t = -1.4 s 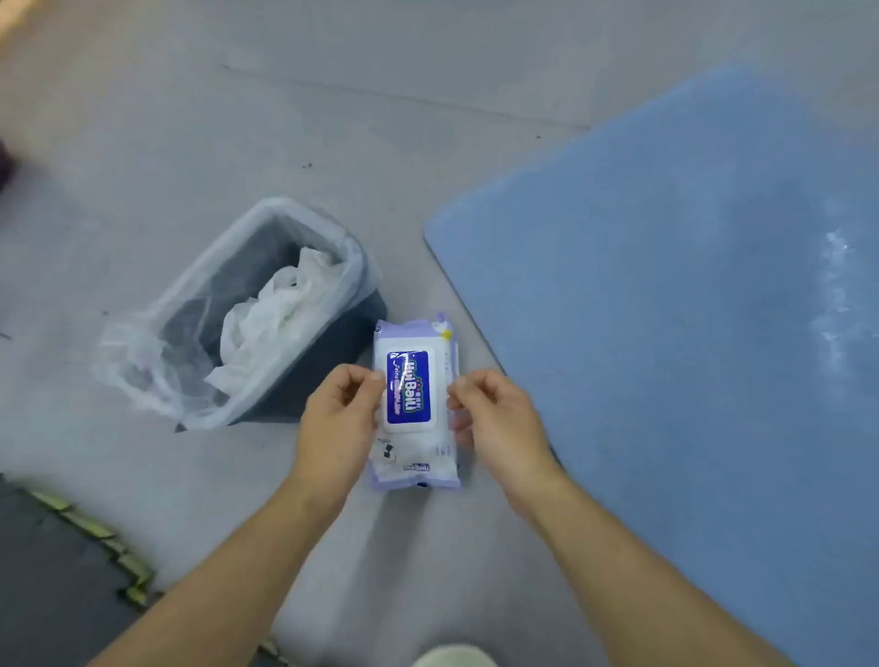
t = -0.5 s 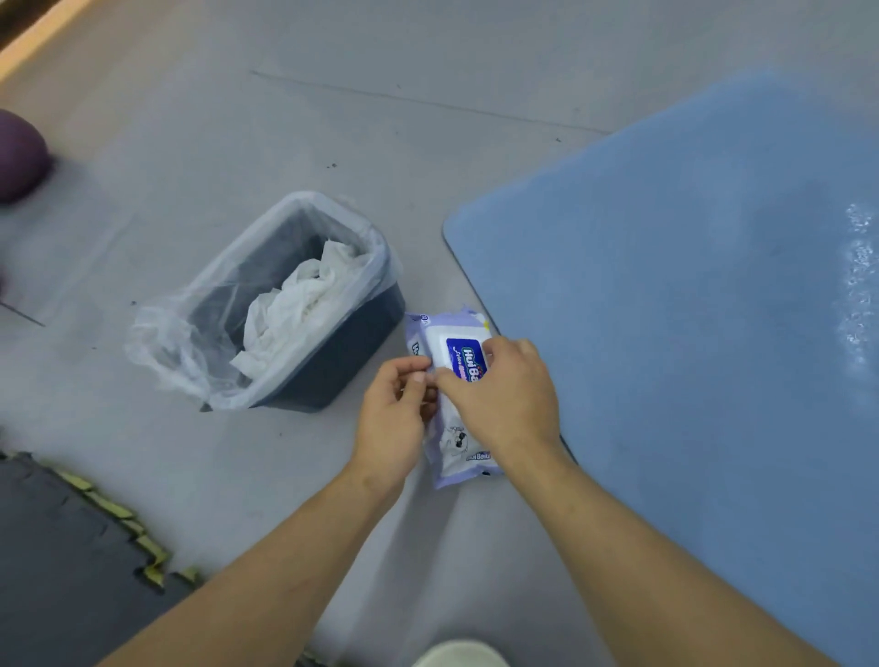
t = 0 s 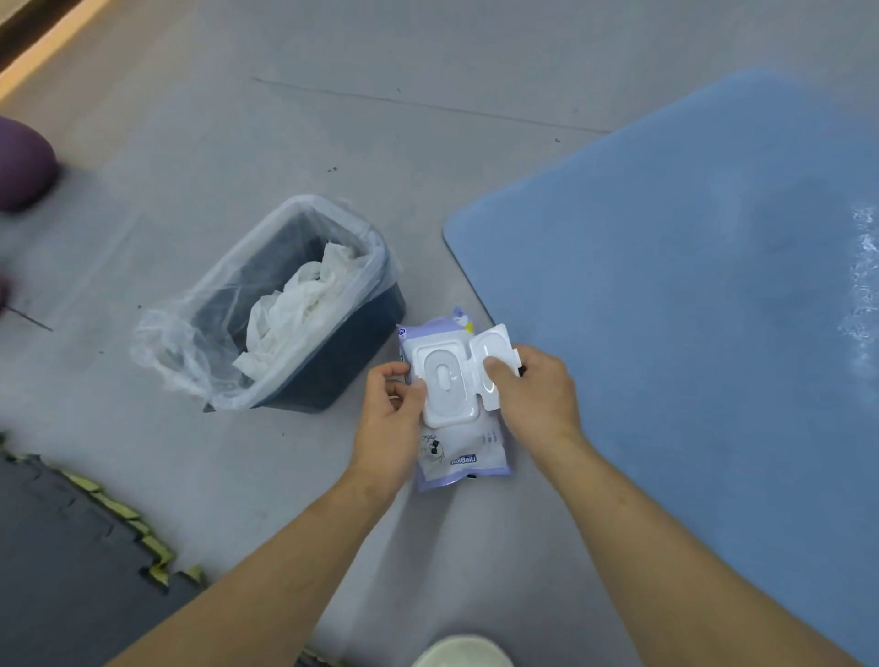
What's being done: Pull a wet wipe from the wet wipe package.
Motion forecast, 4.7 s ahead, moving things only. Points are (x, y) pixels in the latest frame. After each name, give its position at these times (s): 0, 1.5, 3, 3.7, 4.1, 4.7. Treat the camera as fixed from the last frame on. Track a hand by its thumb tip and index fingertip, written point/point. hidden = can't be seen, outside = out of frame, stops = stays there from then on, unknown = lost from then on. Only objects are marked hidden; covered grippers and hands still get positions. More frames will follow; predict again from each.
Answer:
white wet wipe: hidden hidden (449, 388) (489, 364) (543, 371) (471, 430)
left hand: (419, 378)/(413, 368) (427, 385)/(428, 365) (459, 403)/(451, 358) (461, 403)/(449, 357) (457, 402)/(450, 369) (418, 364)/(423, 362)
right hand: (497, 359)/(498, 380) (451, 372)/(443, 360) (456, 387)/(455, 388) (515, 327)/(512, 331) (550, 328)/(557, 341) (493, 400)/(450, 382)

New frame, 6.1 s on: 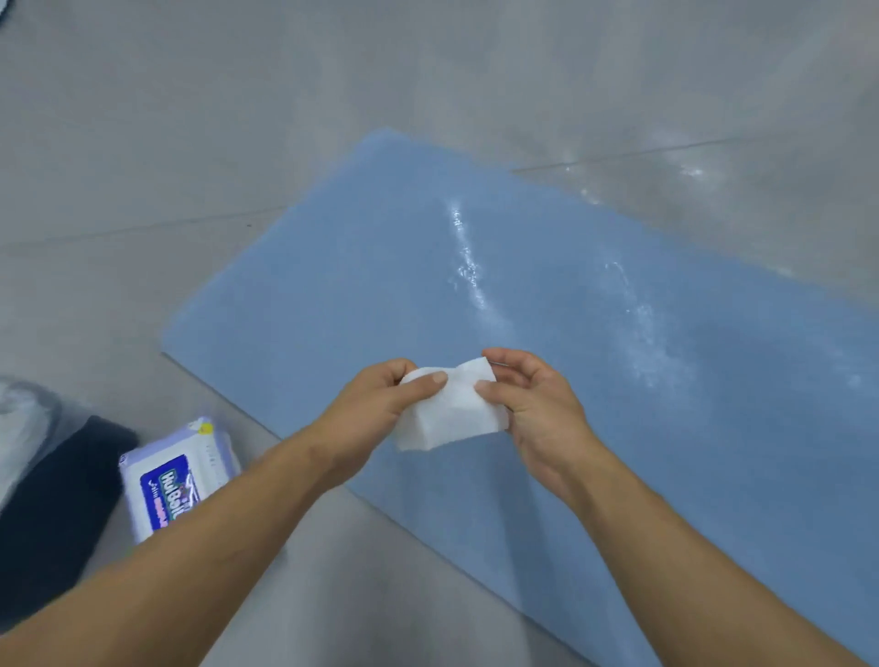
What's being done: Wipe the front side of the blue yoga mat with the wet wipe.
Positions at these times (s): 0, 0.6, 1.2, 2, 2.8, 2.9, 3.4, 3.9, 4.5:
white wet wipe: (450, 406) (622, 420) (630, 433) (580, 440) (530, 414) (534, 413) (570, 415) (648, 427) (563, 436)
left hand: (446, 380)/(417, 396) (661, 385)/(641, 417) (615, 405)/(597, 405) (579, 398)/(578, 411) (478, 349)/(490, 368) (470, 360)/(484, 374) (551, 385)/(563, 377) (529, 396)/(548, 387) (508, 356)/(510, 311)
right hand: (477, 389)/(480, 359) (636, 413)/(639, 414) (657, 407)/(647, 418) (606, 365)/(581, 395) (562, 437)/(548, 423) (577, 424)/(561, 408) (596, 394)/(574, 396) (669, 417)/(654, 422) (574, 466)/(565, 423)

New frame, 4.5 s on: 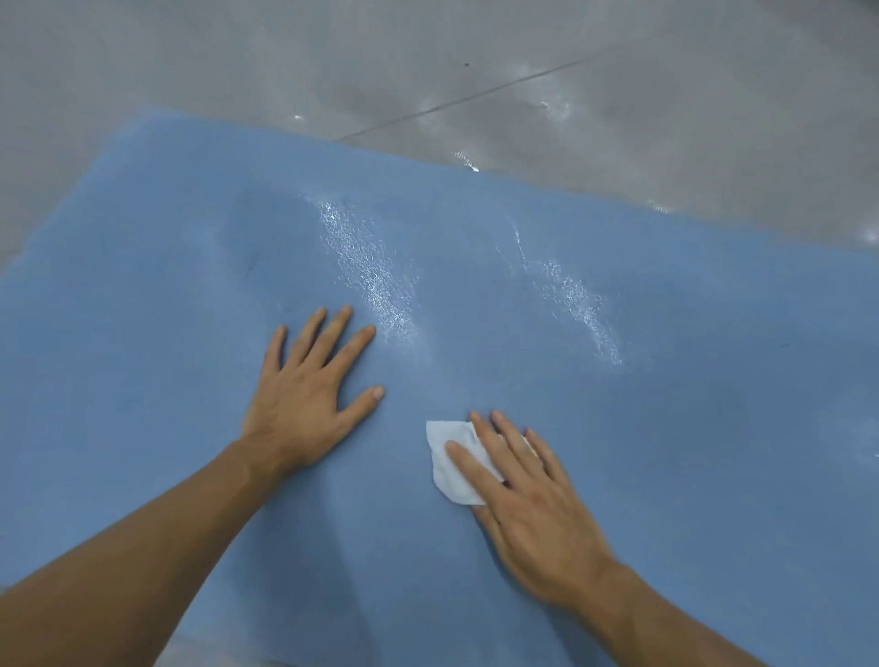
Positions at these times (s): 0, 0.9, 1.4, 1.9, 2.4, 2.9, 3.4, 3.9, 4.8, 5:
white wet wipe: (461, 462) (497, 352) (460, 409) (526, 270) (440, 453) (493, 264) (424, 477) (480, 336) (550, 377) (474, 472)
left hand: (375, 385)/(366, 325) (370, 382)/(362, 323) (371, 382)/(363, 324) (372, 381)/(364, 323) (372, 383)/(364, 323) (371, 381)/(363, 323) (363, 374)/(363, 324) (364, 376)/(363, 324) (362, 413)/(360, 354) (362, 411)/(359, 352)
right hand: (481, 496)/(460, 445) (467, 416)/(480, 357) (435, 478)/(435, 405) (506, 293)/(524, 269) (460, 507)/(429, 455) (480, 283)/(493, 262) (447, 540)/(415, 492) (470, 401)/(467, 342) (524, 433)/(538, 370) (476, 561)/(463, 477)

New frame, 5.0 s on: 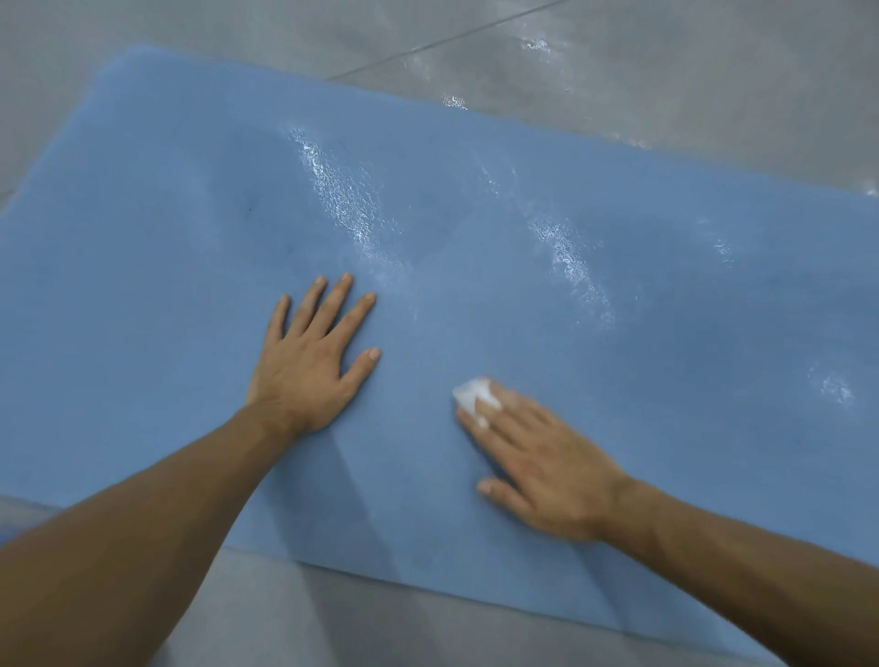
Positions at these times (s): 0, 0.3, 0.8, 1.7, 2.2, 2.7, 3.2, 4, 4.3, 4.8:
white wet wipe: (477, 399) (434, 488) (488, 277) (450, 336) (409, 480) (512, 348) (467, 456) (484, 534) (545, 385) (541, 481)
left hand: (368, 346)/(364, 290) (368, 347)/(363, 292) (365, 343)/(364, 292) (365, 345)/(364, 293) (365, 345)/(364, 293) (366, 344)/(363, 293) (366, 345)/(366, 296) (425, 390)/(429, 341) stops
right hand: (479, 476)/(467, 404) (462, 551)/(424, 489) (454, 331)/(476, 279) (429, 409)/(439, 342) (433, 545)/(402, 479) (494, 415)/(500, 350) (488, 519)/(459, 455) (510, 606)/(475, 534) (547, 446)/(531, 388) (555, 557)/(533, 482)

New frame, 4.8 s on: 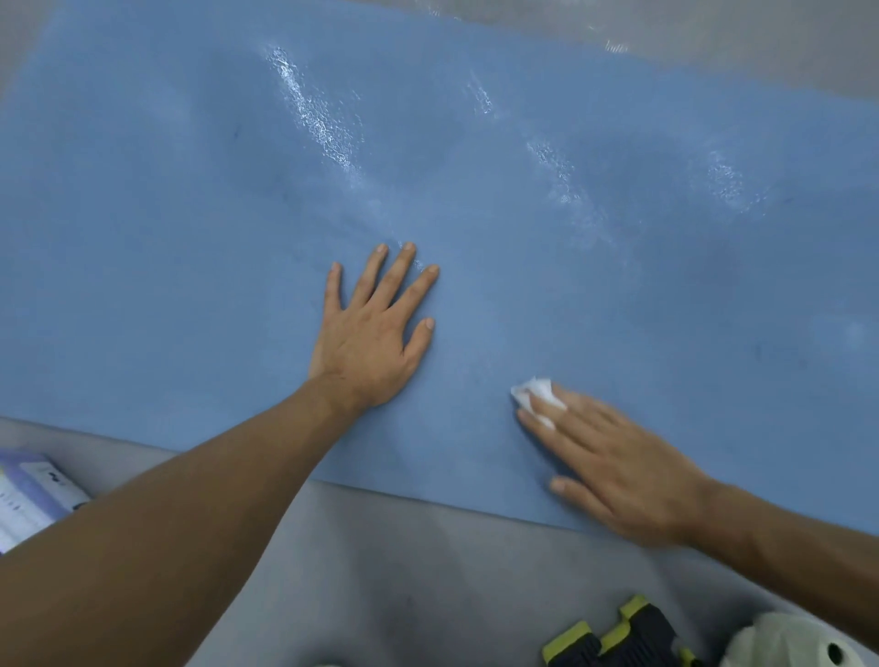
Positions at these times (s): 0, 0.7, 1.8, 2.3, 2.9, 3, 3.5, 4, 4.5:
white wet wipe: (537, 399) (618, 270) (670, 244) (635, 224) (573, 231) (574, 200) (575, 61) (542, 82) (605, 128)
left hand: (423, 316)/(426, 264) (427, 317)/(439, 267) (480, 317)/(479, 254) (510, 237)/(514, 187) (502, 256)/(521, 149) (502, 258)/(522, 147) (511, 250)/(520, 133) (506, 253)/(509, 128) (527, 183)/(509, 119)
right hand: (550, 469)/(529, 400) (608, 320)/(603, 272) (637, 296)/(648, 249) (610, 272)/(615, 227) (576, 296)/(561, 235) (578, 260)/(565, 205) (565, 108)/(560, 72) (544, 132)/(528, 91) (603, 174)/(594, 133)

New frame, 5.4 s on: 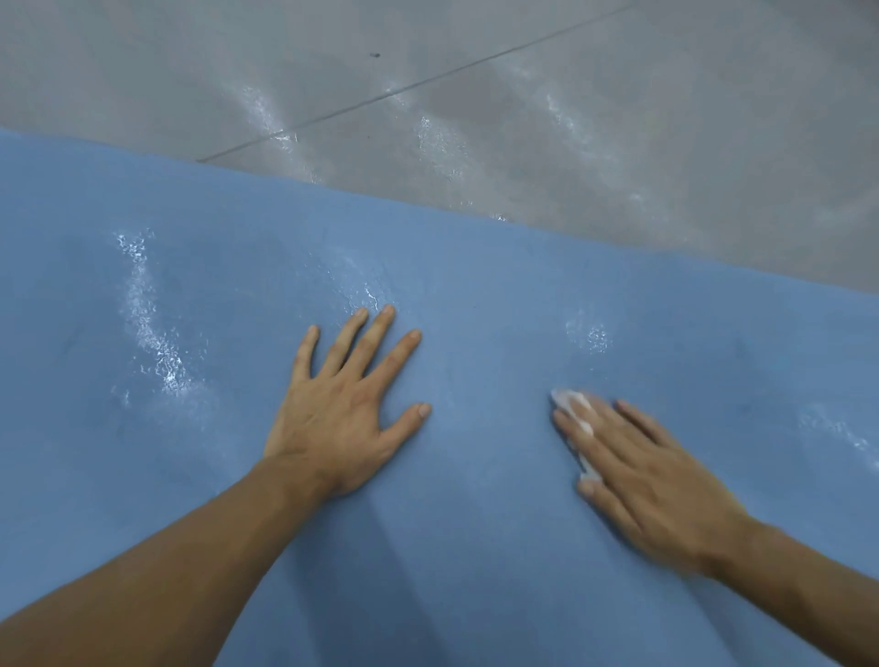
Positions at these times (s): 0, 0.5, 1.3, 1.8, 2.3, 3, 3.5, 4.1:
white wet wipe: (574, 414) (597, 251) (627, 430) (623, 258) (593, 462) (665, 314) (632, 456) (533, 310)
right hand: (583, 472)/(562, 409) (591, 259)/(597, 235) (629, 460)/(625, 398) (624, 276)/(636, 246) (616, 494)/(599, 429) (673, 342)/(678, 301) (650, 484)/(632, 421) (542, 334)/(535, 292)

